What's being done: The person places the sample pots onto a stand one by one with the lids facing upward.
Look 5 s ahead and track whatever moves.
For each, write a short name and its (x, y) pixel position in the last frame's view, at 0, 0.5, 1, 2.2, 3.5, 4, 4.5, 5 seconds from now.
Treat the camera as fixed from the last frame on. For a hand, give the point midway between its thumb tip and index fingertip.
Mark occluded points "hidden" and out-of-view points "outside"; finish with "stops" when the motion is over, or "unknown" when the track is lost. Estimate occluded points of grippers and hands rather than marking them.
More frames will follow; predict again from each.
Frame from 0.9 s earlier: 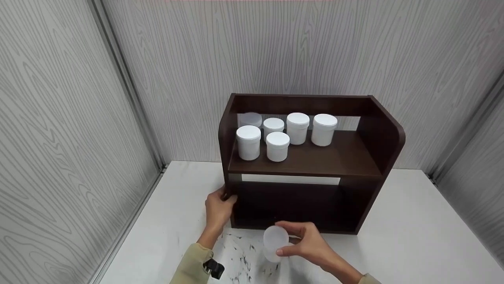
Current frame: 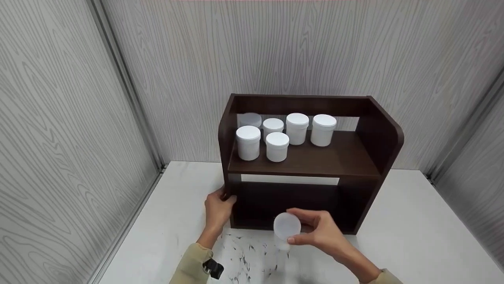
translucent plastic sample pot: (287, 230) (296, 216) (300, 203) (310, 157) (306, 147) stops
right hand: (284, 222) (293, 207) (298, 194) (308, 147) (303, 133) stops

